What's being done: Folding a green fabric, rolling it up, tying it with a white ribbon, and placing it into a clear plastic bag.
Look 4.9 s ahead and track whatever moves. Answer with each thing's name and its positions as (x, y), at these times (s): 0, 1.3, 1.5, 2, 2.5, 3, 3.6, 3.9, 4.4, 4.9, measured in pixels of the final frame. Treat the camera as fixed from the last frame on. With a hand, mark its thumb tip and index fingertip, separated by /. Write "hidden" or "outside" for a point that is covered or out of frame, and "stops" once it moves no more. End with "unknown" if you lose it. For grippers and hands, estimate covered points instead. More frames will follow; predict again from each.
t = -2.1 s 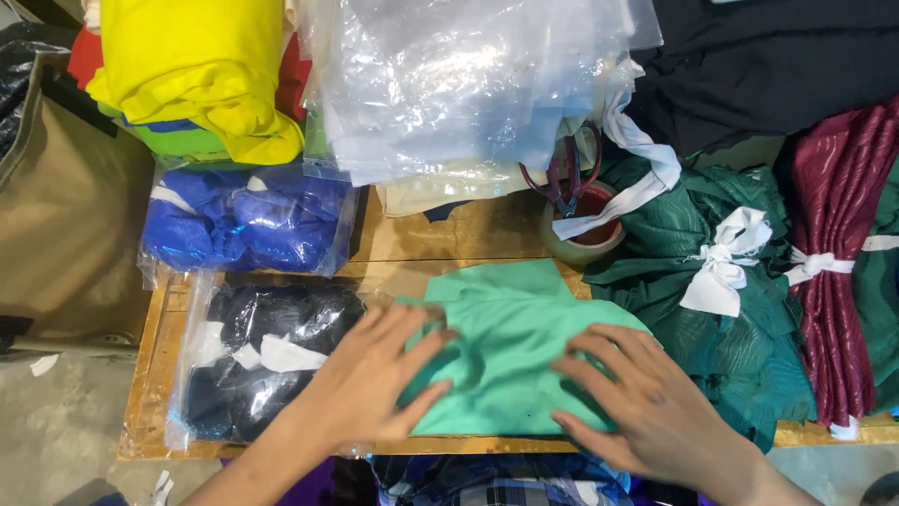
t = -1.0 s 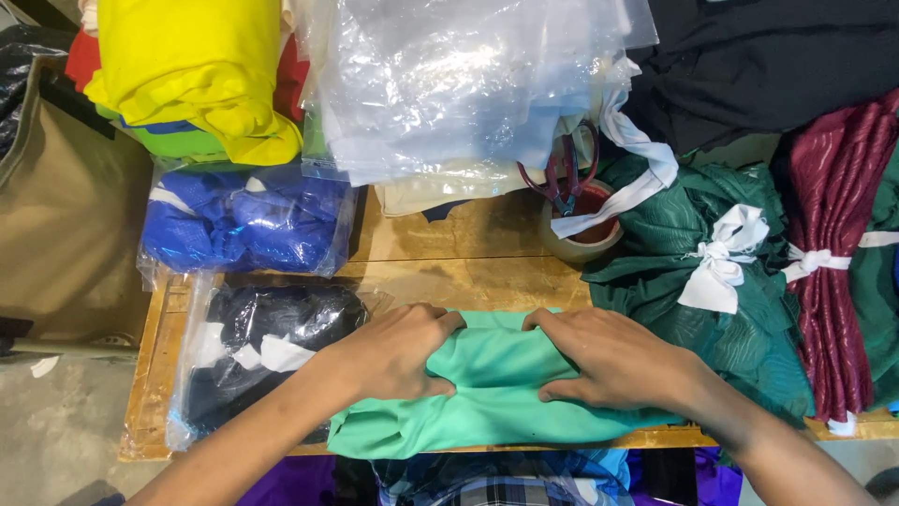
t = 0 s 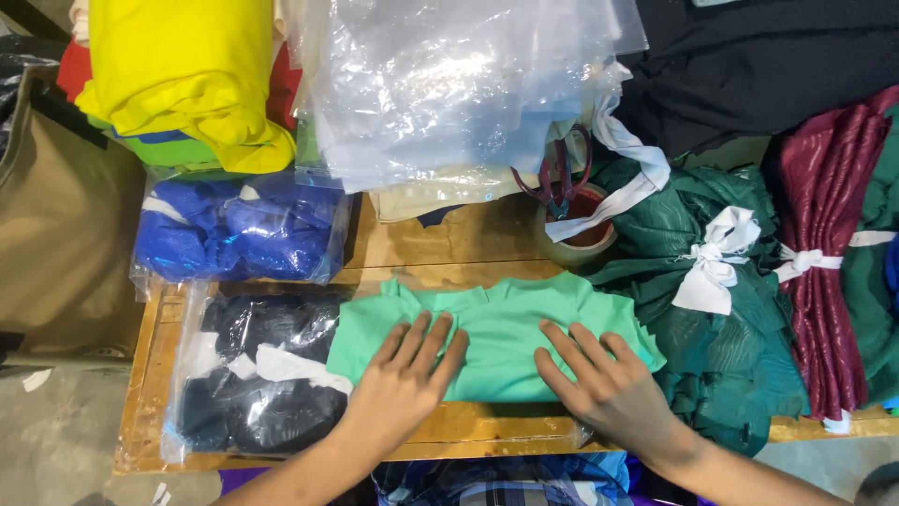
mint green fabric: (496, 340) (496, 313) (493, 308) (491, 307) (494, 307) (490, 307) (492, 308) (490, 307) (491, 308) (509, 308)
left hand: (438, 357)/(459, 334) (439, 329)/(431, 300) (433, 309)/(424, 293) (428, 294)/(414, 297) (441, 294)/(445, 281) (453, 288)/(447, 293) (465, 299)/(447, 292) (464, 306)/(448, 292) (464, 309)/(449, 290) (515, 353)/(512, 272)
right hand: (555, 358)/(546, 354) (564, 338)/(557, 311) (556, 310)/(552, 288) (552, 297)/(531, 268) (537, 305)/(511, 288) (512, 323)/(520, 289) (505, 334)/(520, 292) (512, 333)/(521, 289) (509, 335)/(519, 284) (502, 334)/(521, 292)

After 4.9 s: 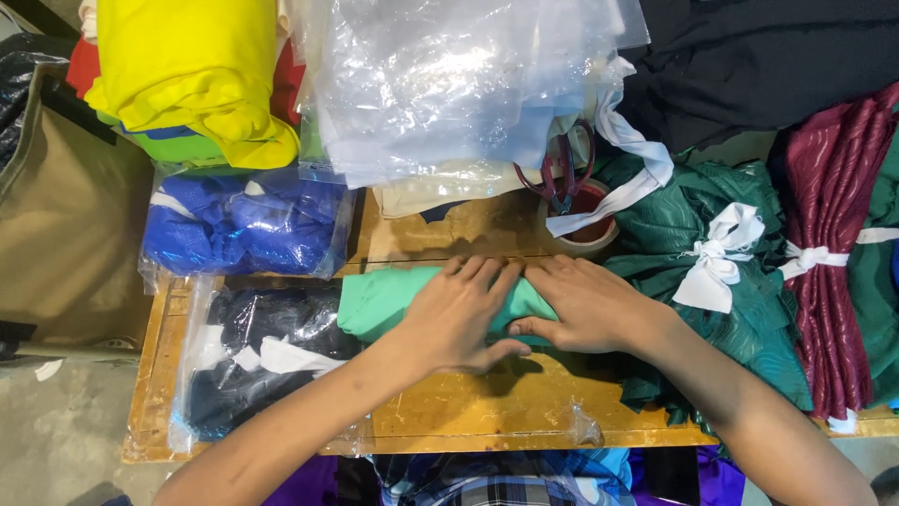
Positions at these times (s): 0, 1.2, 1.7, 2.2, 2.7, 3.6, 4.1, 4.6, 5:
mint green fabric: (511, 305) (503, 313) (522, 321) (504, 216) (514, 225) (516, 254) (499, 277) (486, 305) (485, 312)
white ribbon strip: (650, 157) (648, 161) (638, 166) (609, 164) (604, 172) (599, 198) (528, 309) (524, 329) (519, 334)
left hand: (517, 350)/(514, 269) (494, 358)/(481, 321) (483, 353)/(513, 329) (502, 268)/(519, 216) (507, 283)/(522, 223) (528, 292)/(522, 228) (529, 297)/(470, 295) (523, 326)/(449, 326) (515, 334)/(445, 328)
right hand: (504, 331)/(524, 290) (562, 244)/(553, 224) (560, 224)/(558, 219) (547, 248)/(531, 247) (564, 249)/(550, 255) (551, 298)/(544, 296) (524, 299)/(521, 312) (532, 325)/(520, 333) (531, 336)/(522, 342)

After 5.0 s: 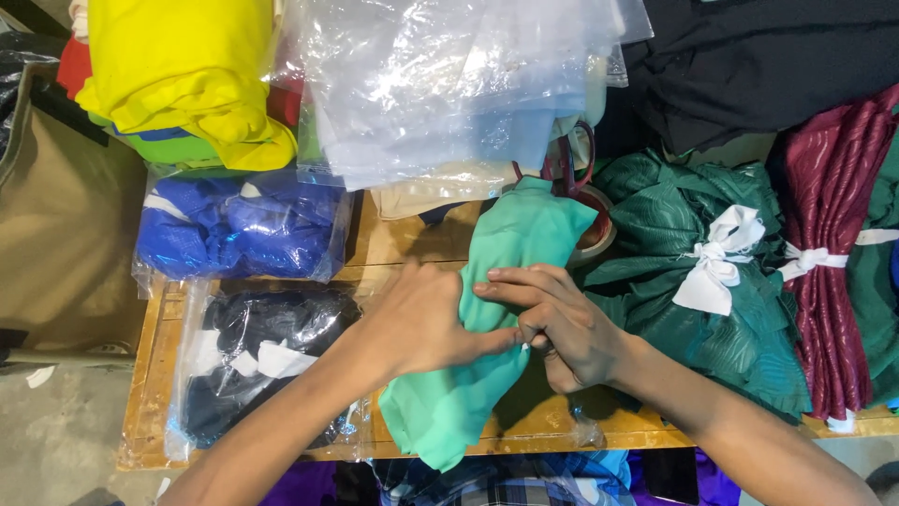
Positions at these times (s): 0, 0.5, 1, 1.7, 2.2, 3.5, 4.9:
mint green fabric: (486, 316) (488, 336) (488, 340) (481, 344) stops
white ribbon strip: (523, 339) (520, 333) (510, 336) (464, 285) (476, 280) (523, 334) (504, 302)
left hand: (517, 338)/(445, 332) (496, 330)/(437, 364) (487, 362)/(422, 368) (494, 293)/(483, 296) (509, 313)/(501, 292) (517, 321)/(515, 308) (502, 304)/(499, 298)
right hand: (533, 340)/(524, 346) (530, 328)/(520, 336) (510, 328)/(505, 340) (510, 290)/(511, 308) (512, 277)/(506, 291) (504, 277)/(502, 275) (522, 291)/(515, 281)

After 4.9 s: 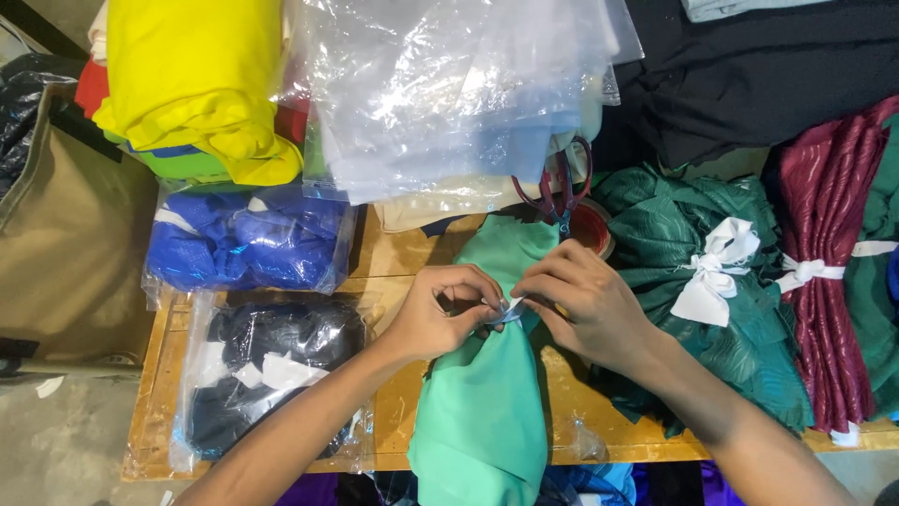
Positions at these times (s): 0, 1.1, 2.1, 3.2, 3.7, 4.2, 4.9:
left hand: (504, 316)/(501, 309) (500, 293)/(506, 281) (503, 298)/(522, 302) (495, 293)/(511, 294) (482, 293)/(513, 300) (463, 301)/(511, 302) (463, 288)/(501, 296)
right hand: (523, 302)/(516, 293) (514, 320)/(492, 288) (498, 346)/(474, 297) (505, 320)/(518, 327) (514, 310)/(522, 341) (523, 311)/(531, 345) (543, 283)/(543, 321)

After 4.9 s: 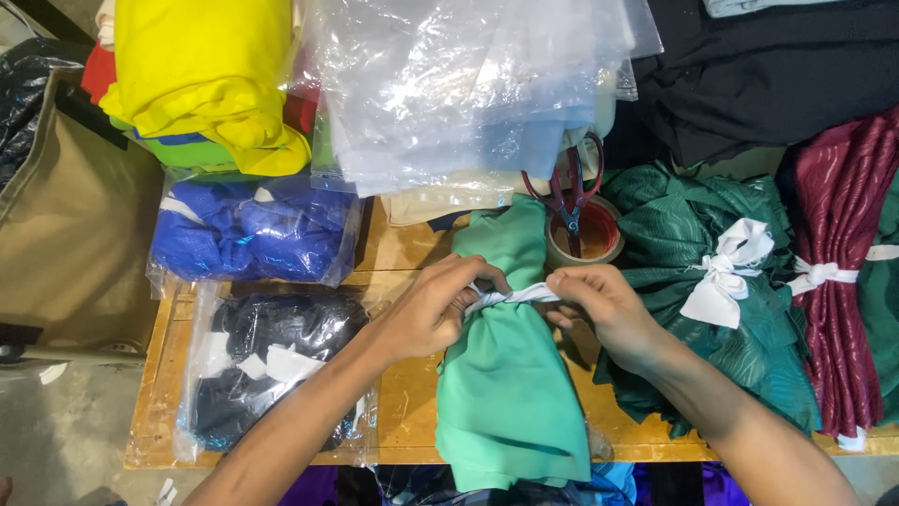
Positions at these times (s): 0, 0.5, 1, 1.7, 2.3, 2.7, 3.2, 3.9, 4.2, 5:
mint green fabric: (506, 346) (525, 337) (524, 338) (526, 338) (528, 342) (534, 344) (535, 343) (532, 343) (532, 342) (520, 341)
white ribbon strip: (508, 297) (533, 280) (512, 285) (518, 290) (529, 304) (535, 301) (533, 299) (514, 305) (509, 307) (506, 302)
left hand: (470, 283)/(508, 292) (486, 289)/(510, 290) (477, 274)/(477, 288) (499, 276)/(500, 290) (502, 292)/(503, 308) (503, 306)/(501, 317) (500, 297)/(501, 308) (480, 345)/(532, 264) (480, 334)/(525, 263) (485, 293)/(503, 269)
right hand: (550, 279)/(550, 317) (576, 249)/(585, 275) (550, 265)/(548, 297) (553, 256)/(541, 287) (565, 245)/(568, 277) (581, 237)/(589, 266) (572, 242)/(579, 267) (492, 365)/(533, 260) (513, 372)/(530, 258) (497, 373)/(517, 250)

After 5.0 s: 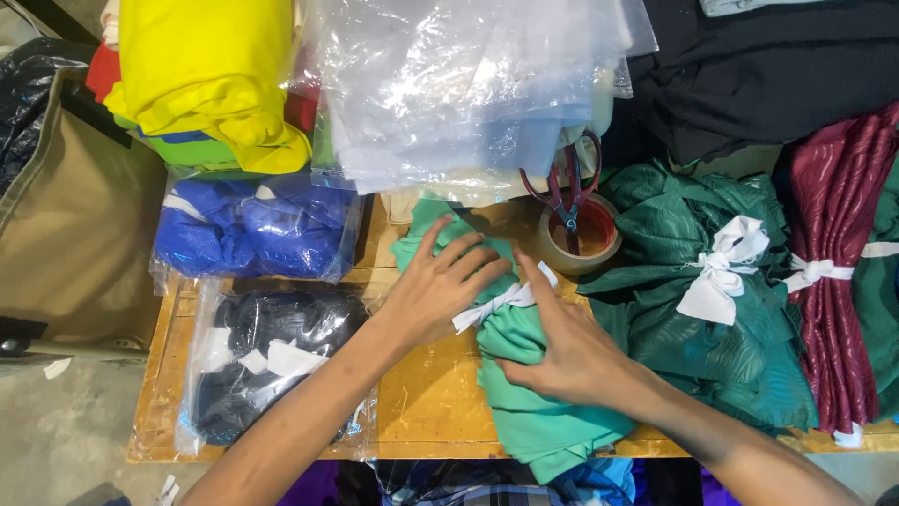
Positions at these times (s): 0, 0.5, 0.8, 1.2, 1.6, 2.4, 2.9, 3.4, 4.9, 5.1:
mint green fabric: (517, 337) (515, 337) (516, 337) (513, 335) (512, 340) (516, 335) (528, 331) (531, 328) (531, 320) (528, 316)
white ribbon strip: (503, 299) (498, 292) (499, 295) (498, 300) (497, 298) (498, 288) (505, 297) (508, 294) (510, 277) (513, 270)
left hand: (483, 291)/(500, 267) (470, 270)/(500, 232) (489, 276)/(494, 244) (498, 269)/(493, 246) (500, 277)/(489, 248) (473, 283)/(489, 238) (462, 304)/(496, 249) (470, 282)/(493, 242) (460, 291)/(487, 244) (458, 292)/(486, 244)
right hand: (494, 368)/(514, 248) (505, 361)/(516, 236) (506, 365)/(518, 237) (505, 381)/(509, 270) (507, 376)/(502, 291) (506, 354)/(496, 320) (519, 354)/(508, 330) (516, 350)/(512, 305) (528, 354)/(523, 314) (524, 341)/(523, 303)

